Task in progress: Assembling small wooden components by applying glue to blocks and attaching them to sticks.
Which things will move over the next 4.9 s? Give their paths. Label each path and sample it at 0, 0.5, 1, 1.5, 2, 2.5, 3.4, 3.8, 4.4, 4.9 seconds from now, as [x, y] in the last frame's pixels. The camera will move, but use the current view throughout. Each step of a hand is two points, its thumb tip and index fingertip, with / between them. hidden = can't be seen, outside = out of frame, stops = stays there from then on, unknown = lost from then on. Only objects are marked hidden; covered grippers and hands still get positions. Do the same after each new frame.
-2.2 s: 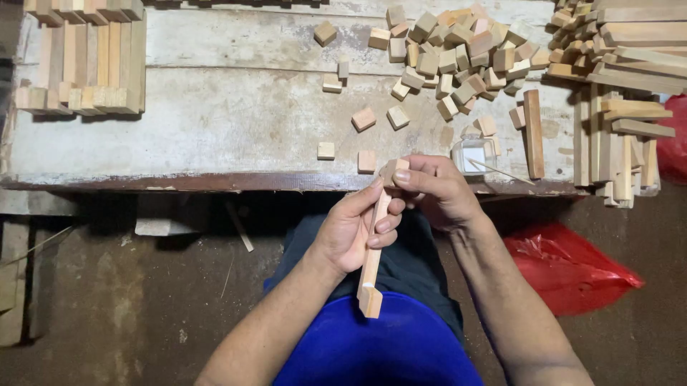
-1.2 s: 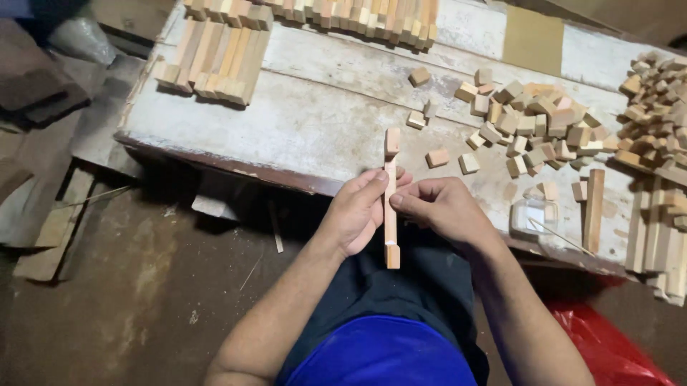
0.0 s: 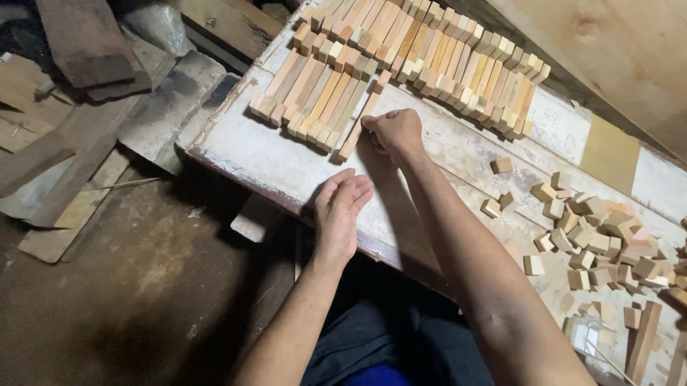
small pink wooden block: hidden hidden hidden hidden [617, 245] [607, 274] [565, 287] stops
left hand: [352, 179]/[352, 170] [353, 181]/[355, 171] [433, 208]/[434, 201] [568, 303]/[568, 285] [605, 307]/[594, 286] [618, 296]/[580, 267] [587, 294]/[581, 285] [590, 297]/[577, 276] outside outside
right hand: [363, 118]/[372, 132] [365, 114]/[369, 128] [447, 266]/[447, 233] [651, 331]/[654, 323] [640, 261]/[657, 235] [633, 296]/[646, 281] [627, 249]/[645, 227] [686, 281]/[685, 272] outside outside

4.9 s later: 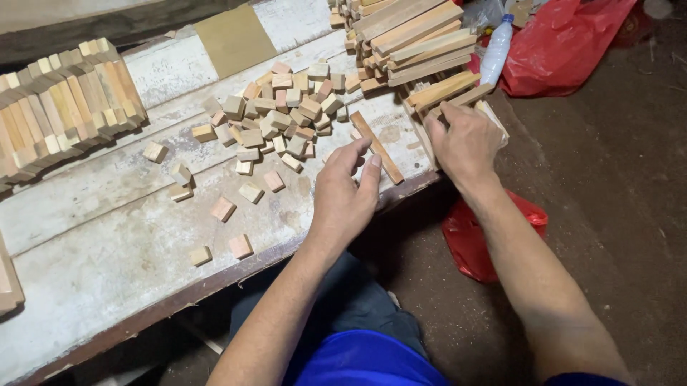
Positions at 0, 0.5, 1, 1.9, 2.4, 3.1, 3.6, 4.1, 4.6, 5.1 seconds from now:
flat wooden stick: [466, 99] [418, 152] [276, 245] [283, 261] [293, 267] [292, 272] [294, 272] [256, 237] [257, 237] [261, 244]
thin glue applicator stick: [353, 199] [353, 199] [353, 199] [341, 204] [315, 230] [303, 238] [298, 224] [247, 327] [236, 331] [291, 248]
left hand: [377, 159]/[369, 139] [373, 161]/[399, 160] [258, 227]/[270, 207] [263, 249]/[278, 227] [274, 253]/[290, 231] [272, 257]/[290, 234] [274, 259]/[292, 236] [225, 229]/[246, 211] [224, 230]/[245, 210] [233, 231]/[255, 216]
right hand: [429, 122]/[437, 110] [484, 165]/[466, 181] [360, 212]/[358, 189] [361, 200]/[361, 203] [347, 226]/[345, 226] [346, 229]/[343, 227] [347, 214]/[346, 215] [315, 295]/[311, 289] [316, 294]/[311, 286] [370, 218]/[369, 208]

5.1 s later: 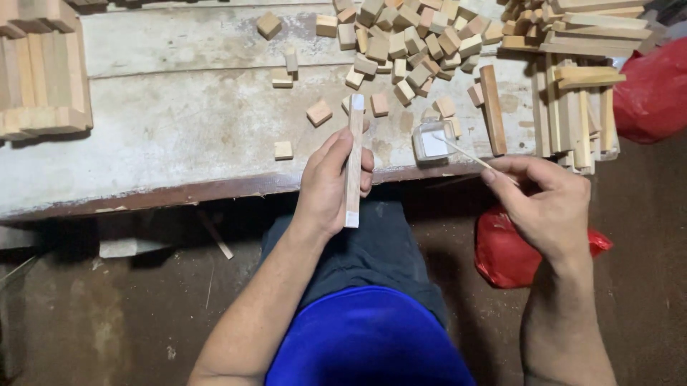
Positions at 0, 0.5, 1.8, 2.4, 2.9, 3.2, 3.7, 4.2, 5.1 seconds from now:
flat wooden stick: [354, 161] [360, 166] [359, 167] [366, 176] [368, 179] [358, 177] [307, 189] [293, 177] [335, 186]
small pink wooden block: [379, 104] [379, 104] [400, 149] [392, 160] [393, 161] [408, 152] [369, 118] stops
small peach wooden block: [319, 113] [319, 113] [319, 113] [319, 113] [319, 113] [319, 113] [319, 113] [322, 111] [373, 162]
left hand: [349, 133]/[369, 128] [356, 143]/[369, 133] [370, 162]/[373, 132] [398, 179]/[385, 142] [399, 177]/[390, 147] [369, 173]/[367, 146] [307, 157]/[307, 140] [300, 153]/[301, 132] [367, 186]/[355, 144]
right hand: [489, 172]/[493, 162] [458, 115]/[461, 103] [393, 164]/[412, 126] [392, 170]/[404, 141] [408, 168]/[415, 140] [414, 149]/[420, 131] [374, 120]/[372, 101] [336, 124]/[327, 100] [360, 168]/[364, 173]

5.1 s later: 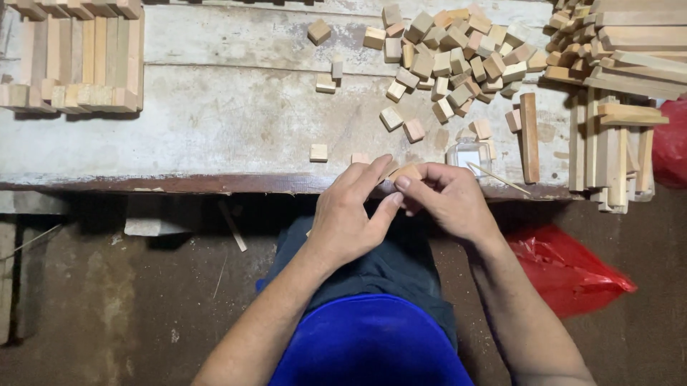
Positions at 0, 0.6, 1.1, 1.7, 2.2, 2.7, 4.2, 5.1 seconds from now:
flat wooden stick: [367, 194] [361, 216] [365, 235] [365, 241] [370, 243] [380, 243] [390, 226] [294, 178]
small peach wooden block: [407, 175] [405, 184] [410, 189] [409, 190] [412, 193] [414, 188] [400, 166] [340, 226]
left hand: [398, 198]/[392, 156] [392, 185]/[397, 186] [394, 192]/[402, 200] [392, 194]/[405, 199] [397, 195]/[408, 202] [400, 190]/[411, 200] [392, 185]/[418, 191] [287, 155]/[300, 149]
right hand: [393, 179]/[395, 185] [402, 196]/[405, 194] [416, 194]/[399, 176] [411, 197]/[404, 170] [416, 188]/[392, 179] [410, 180]/[396, 191] [397, 150]/[404, 163] [376, 169]/[385, 142]

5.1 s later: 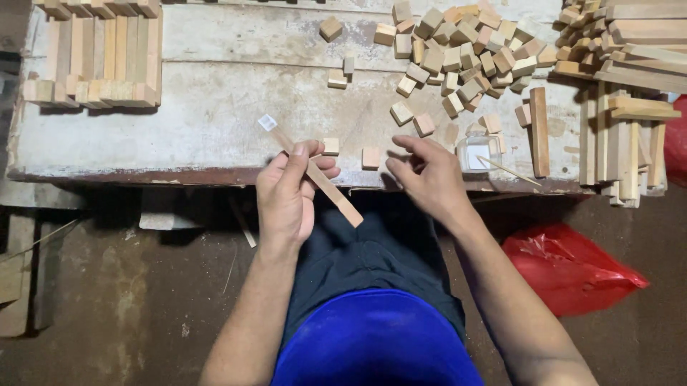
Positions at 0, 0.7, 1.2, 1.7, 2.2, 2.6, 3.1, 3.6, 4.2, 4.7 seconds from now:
flat wooden stick: [308, 169] [341, 179] [335, 175] [335, 160] [347, 174] [365, 190] [365, 214] [365, 230] [368, 234] [382, 232]
small peach wooden block: [352, 218] [343, 235] [336, 228] [333, 215] [333, 235] [345, 251] [350, 264] [353, 282] [350, 289] [373, 293]
small yellowish wooden block: [384, 34] [384, 34] [384, 34] [381, 30] [387, 123] [399, 157] [408, 168] [406, 179] [406, 186] [400, 174]
left hand: [302, 147]/[314, 142] [345, 148]/[350, 140] [338, 142]/[343, 135] [341, 127]/[350, 129] [357, 151]/[359, 125] [400, 178]/[389, 143] [389, 170]/[400, 164] [390, 175]/[402, 187] [395, 184]/[406, 195] [391, 171]/[411, 179]
right hand: [387, 163]/[397, 136] [392, 81]/[416, 106] [351, 72]/[368, 58] [377, 32]/[386, 29] [390, 125]/[393, 112] [399, 161]/[412, 143] [407, 170]/[406, 153] [408, 183]/[403, 167] [404, 190]/[391, 180] [395, 163]/[393, 174]

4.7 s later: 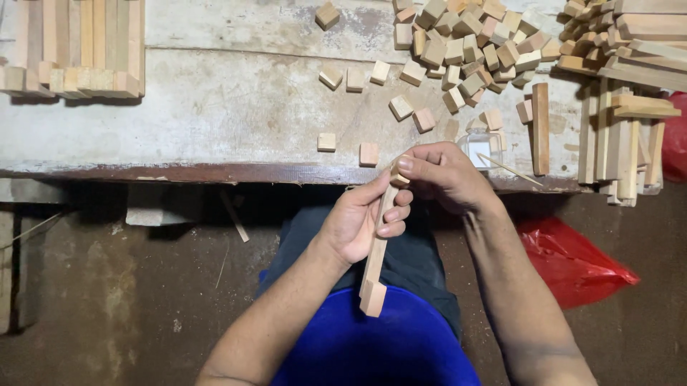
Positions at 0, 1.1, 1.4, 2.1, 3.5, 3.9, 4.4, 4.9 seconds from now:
flat wooden stick: [381, 235] [383, 229] [376, 220] [302, 144] [148, 46] stops
small peach wooden block: [372, 298] [378, 293] [385, 280] [330, 201] [143, 93] stops
small yellowish wooden block: [400, 174] [398, 165] [380, 154] [290, 71] outside stops
left hand: [390, 171]/[410, 178] [386, 171]/[408, 176] [368, 160]/[394, 162] [258, 125]/[279, 115] [145, 119]/[159, 112] [234, 113]/[254, 100] [424, 141]/[428, 128] [498, 134]/[495, 121]
right hand: [395, 162]/[392, 173] [388, 163]/[392, 174] [406, 149]/[392, 155] [308, 141]/[324, 148] [159, 40]/[173, 53] [252, 74]/[260, 85] [490, 143]/[490, 140] [576, 149]/[578, 148]

